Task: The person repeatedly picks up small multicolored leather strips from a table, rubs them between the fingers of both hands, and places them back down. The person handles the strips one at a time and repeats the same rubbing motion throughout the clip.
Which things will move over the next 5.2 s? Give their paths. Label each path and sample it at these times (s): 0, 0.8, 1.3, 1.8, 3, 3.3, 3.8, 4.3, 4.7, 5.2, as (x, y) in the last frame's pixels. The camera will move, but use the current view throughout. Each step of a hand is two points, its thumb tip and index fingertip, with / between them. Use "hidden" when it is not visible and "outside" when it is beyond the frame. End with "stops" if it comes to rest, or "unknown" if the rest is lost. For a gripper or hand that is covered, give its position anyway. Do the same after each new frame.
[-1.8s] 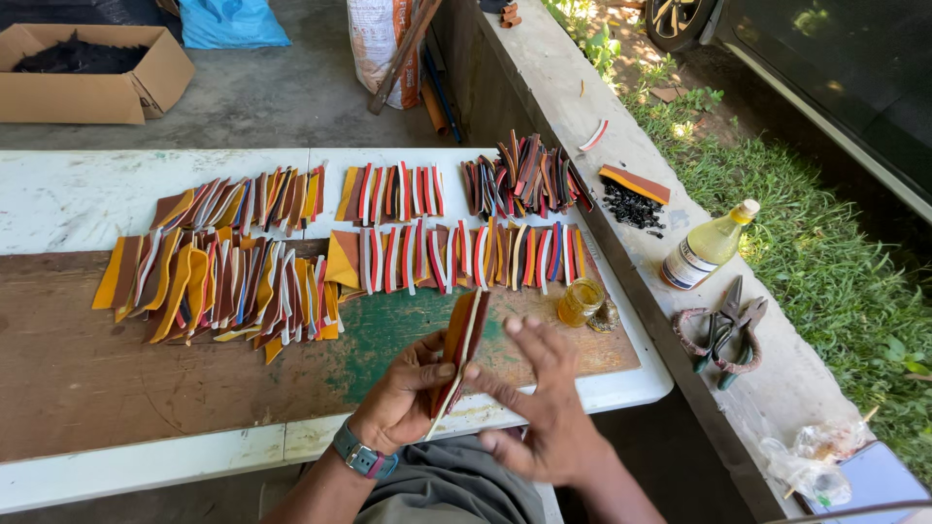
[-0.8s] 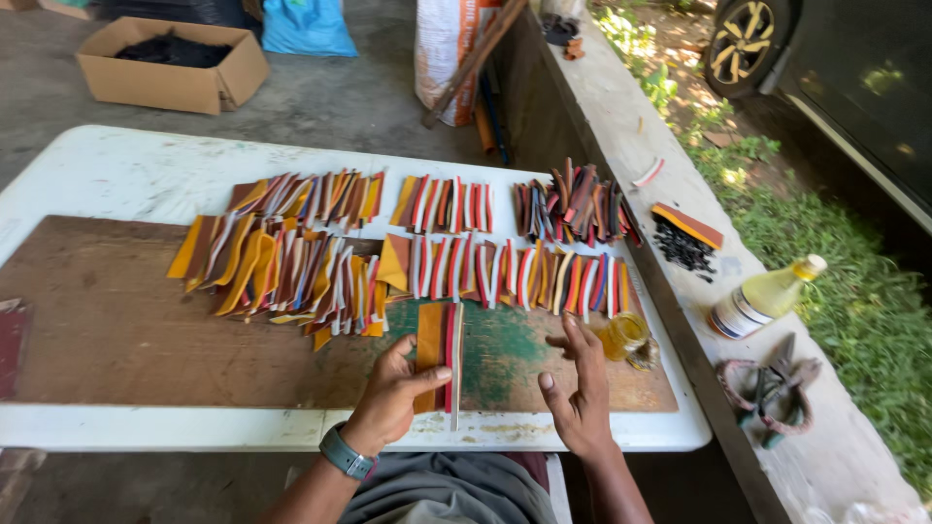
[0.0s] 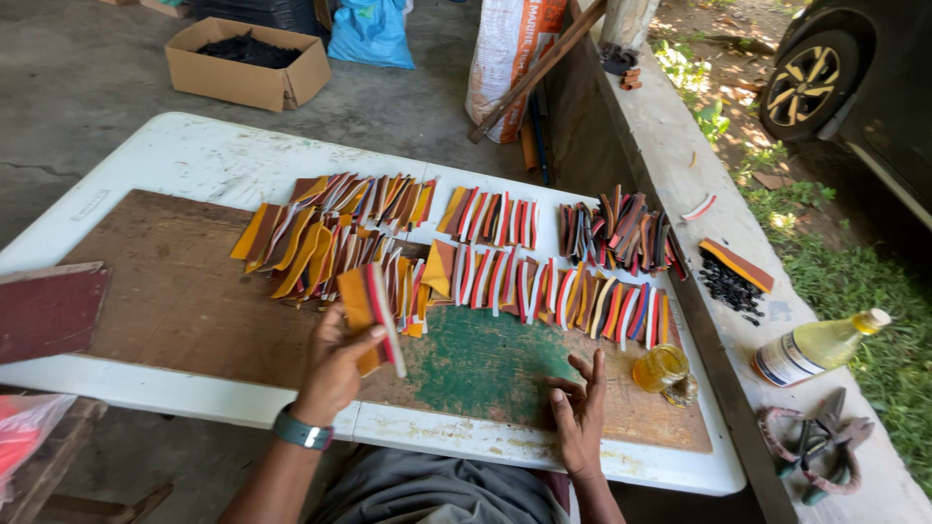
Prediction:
mustard, brown and red leather strip with white edge: (370, 317) (291, 320) (357, 385) (337, 341) (310, 366) stops
mustard, brown and red leather strip with yellow edge: (255, 233) (255, 233) (255, 233) (255, 233) (255, 233) (255, 233) (255, 233) (255, 233) (270, 224) (373, 253)
left hand: (381, 329)/(367, 304) (301, 331)/(289, 310) (360, 396)/(352, 370) (341, 353)/(334, 330) (317, 377)/(311, 349) (315, 380)/(310, 348) (312, 378)/(281, 334) (257, 244)/(253, 237) (269, 261)/(261, 253) (325, 258)/(329, 256)
right hand: (557, 390)/(602, 350) (547, 396)/(590, 355) (503, 415)/(528, 361) (538, 397)/(581, 355) (542, 396)/(582, 352) (539, 394)/(580, 352) (539, 396)/(571, 352) (538, 398)/(570, 355) (538, 399)/(568, 356) (531, 380)/(575, 331)

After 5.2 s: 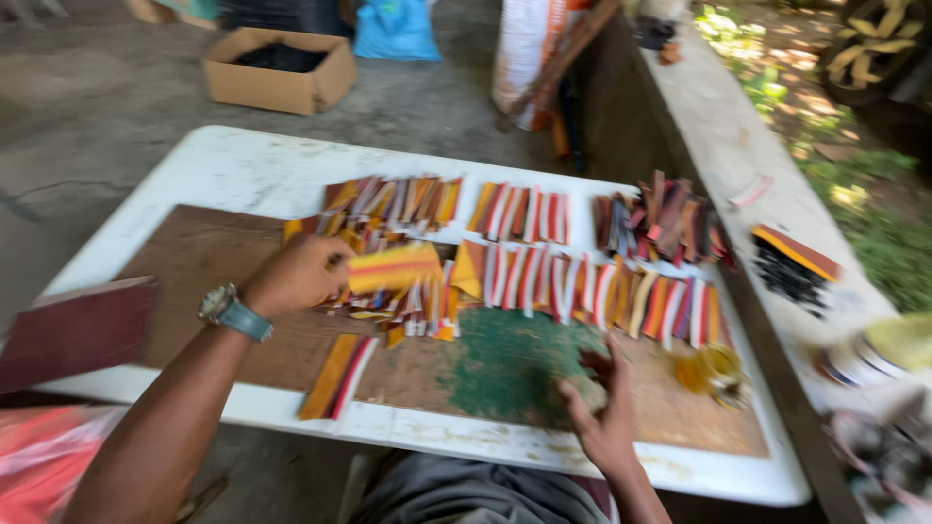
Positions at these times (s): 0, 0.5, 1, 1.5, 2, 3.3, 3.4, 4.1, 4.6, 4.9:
mustard, brown and red leather strip with yellow edge: (390, 268) (583, 367) (577, 375) (565, 404) (562, 373) (573, 411) (570, 407) (581, 409) (593, 411) (591, 415)
left hand: (345, 269)/(349, 266) (538, 340)/(538, 315) (545, 378)/(542, 375) (538, 396)/(537, 395) (563, 360)/(571, 356) (573, 393)/(589, 374) (575, 390)/(589, 375) (579, 391)/(593, 381) (588, 391)/(601, 386) (587, 391)/(602, 383)
right hand: (564, 387)/(610, 334) (589, 375)/(643, 333) (696, 385)/(735, 343) (683, 404)/(692, 366) (708, 403)/(721, 371) (611, 444)/(619, 378) (638, 442)/(671, 375) (707, 402)/(705, 364) (670, 450)/(676, 367) (629, 453)/(630, 377)

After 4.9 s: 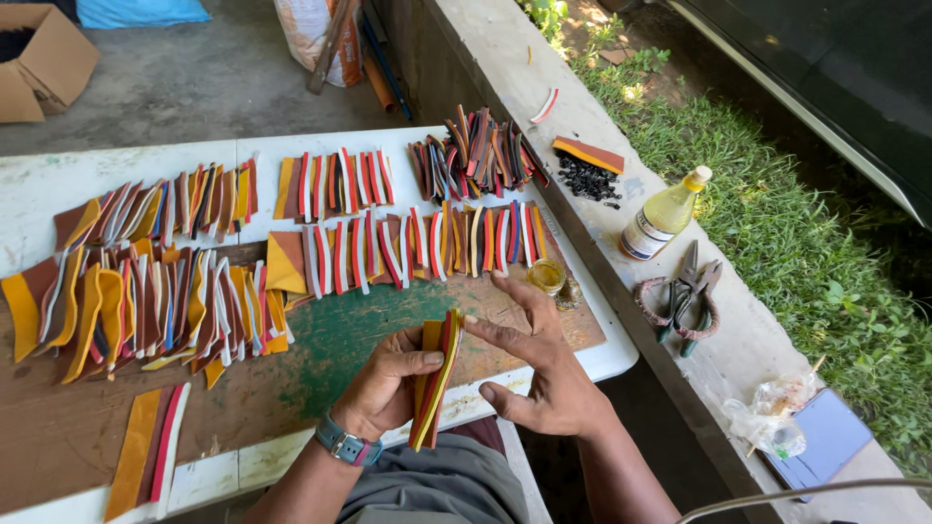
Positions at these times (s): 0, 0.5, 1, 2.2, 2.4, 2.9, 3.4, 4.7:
mustard, brown and red leather strip with yellow edge: (435, 380) (425, 370) (423, 367) (415, 346) (414, 343) (403, 325) stops
left hand: (437, 353)/(450, 340) (427, 346)/(437, 332) (422, 342)/(431, 328) (427, 348)/(431, 332) (421, 349)/(429, 338) (417, 326)/(411, 302) (422, 332)/(415, 308) (418, 332)/(411, 299)
right hand: (481, 400)/(462, 329) (467, 401)/(457, 349) (451, 407)/(449, 345) (463, 372)/(450, 324) (468, 365)/(446, 319) (431, 383)/(469, 325) (456, 367)/(493, 309) (475, 363)/(487, 320)

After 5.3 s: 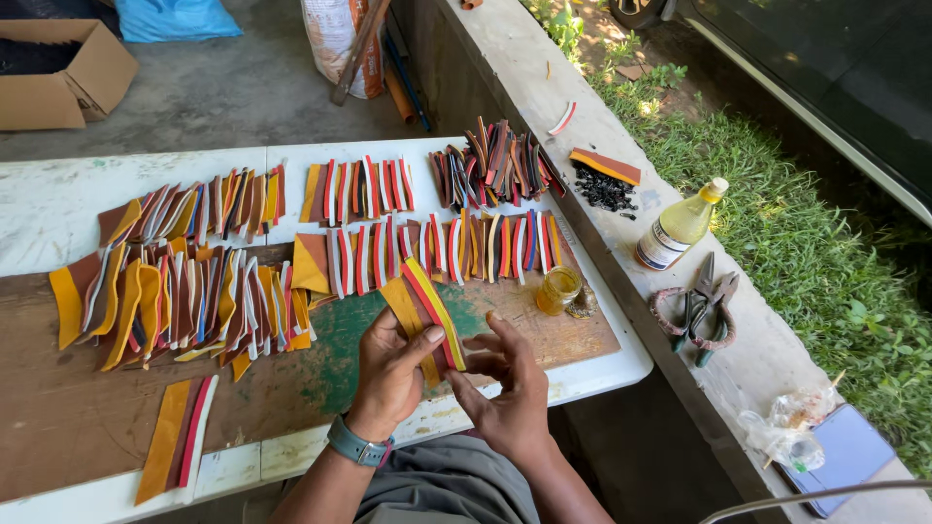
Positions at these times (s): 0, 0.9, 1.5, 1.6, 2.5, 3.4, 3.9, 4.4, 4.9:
mustard, brown and red leather strip with yellow edge: (424, 320) (420, 327) (418, 322) (415, 325) (405, 325) (418, 346) (428, 388) (212, 370) (190, 405)
left hand: (437, 330)/(431, 302) (425, 340)/(430, 311) (423, 336)/(422, 309) (421, 335)/(421, 307) (418, 345)/(412, 310) (419, 365)/(423, 330) (418, 399)/(432, 349) (218, 393)/(216, 346) (198, 416)/(192, 381)
right hand: (449, 377)/(492, 317) (458, 407)/(472, 347) (447, 432)/(447, 374) (445, 443)/(445, 388) (459, 433)/(450, 391) (444, 433)/(439, 370) (474, 404)/(472, 341) (493, 360)/(503, 306) (474, 360)/(490, 312)

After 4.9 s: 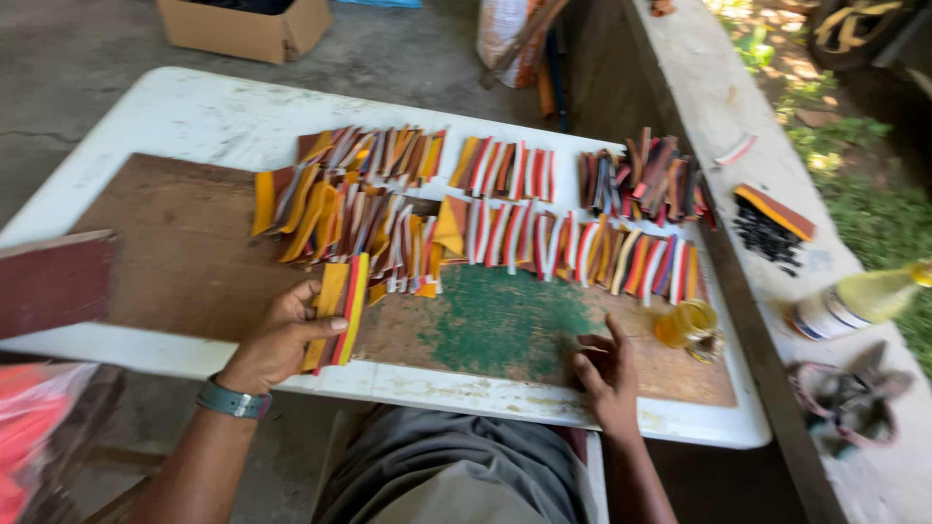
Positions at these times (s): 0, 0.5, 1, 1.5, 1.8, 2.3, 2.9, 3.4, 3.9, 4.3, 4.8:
mustard, brown and red leather strip with white edge: (323, 335) (323, 335) (323, 335) (323, 335) (323, 335) (323, 335) (323, 335) (323, 335) (323, 335) (315, 339) (466, 351)
mustard, brown and red leather strip with yellow edge: (338, 311) (430, 315) (370, 308) (533, 329) (496, 310) (495, 321) (555, 322) (555, 331) stops
left hand: (343, 323)/(344, 293) (444, 322)/(444, 293) (380, 318)/(379, 293) (546, 335)/(530, 301) (513, 317)/(500, 283) (509, 330)/(497, 290) (567, 338)/(558, 284) (329, 301)/(332, 286) (341, 306)/(344, 299) (337, 306)/(334, 294) (470, 333)/(467, 314)
right hand: (581, 360)/(609, 320) (553, 348)/(588, 303) (525, 350)/(539, 307) (618, 340)/(642, 315) (579, 337)/(618, 299) (584, 360)/(610, 318) (571, 357)/(593, 297) (574, 355)/(592, 289) (575, 358)/(594, 291) (570, 357)/(590, 293) (593, 340)/(604, 288)

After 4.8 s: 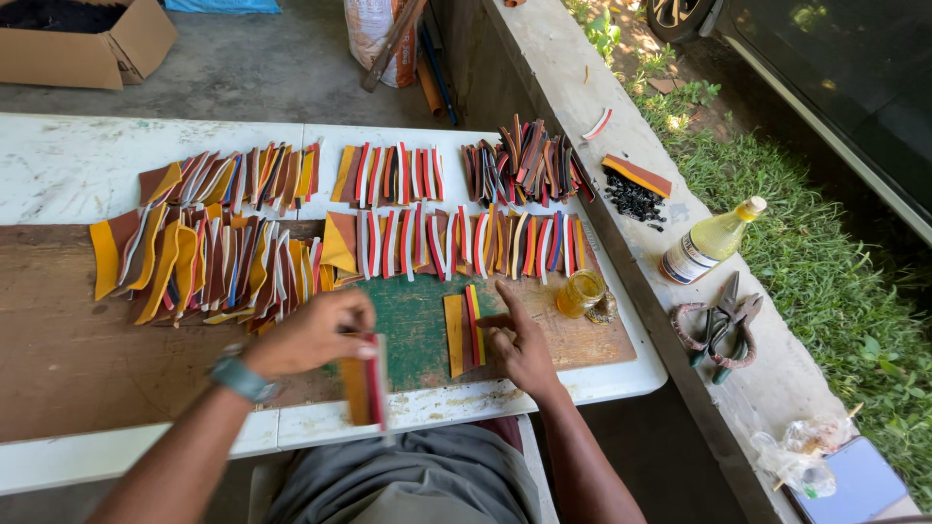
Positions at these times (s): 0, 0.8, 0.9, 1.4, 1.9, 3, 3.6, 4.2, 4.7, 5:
mustard, brown and red leather strip with white edge: (364, 380) (458, 341) (458, 339) (463, 340) (493, 333) (512, 326) stops
mustard, brown and red leather strip with yellow edge: (465, 329) (465, 329) (465, 329) (465, 329) (506, 322) (539, 315) stops
mustard, brown and white leather strip with red edge: (114, 253) (114, 253) (114, 253) (114, 253) (114, 253) (114, 253) (127, 239) (214, 230) (462, 330) (470, 325)
left hand: (374, 355)/(367, 336) (461, 311)/(458, 291) (460, 311)/(455, 297) (455, 309)/(445, 302) (492, 307)/(482, 296) (140, 268)/(136, 261) (139, 269)/(134, 267) (178, 245)/(181, 232) (431, 294)/(432, 250) (479, 310)/(456, 272)
right hand: (501, 333)/(503, 279) (535, 342)/(555, 304) (536, 341)/(555, 304) (544, 350)/(565, 312) (584, 347)/(611, 311) (570, 343)/(597, 306) (522, 359)/(544, 317) (532, 352)/(558, 304) (473, 330)/(511, 273) (479, 327)/(517, 274)

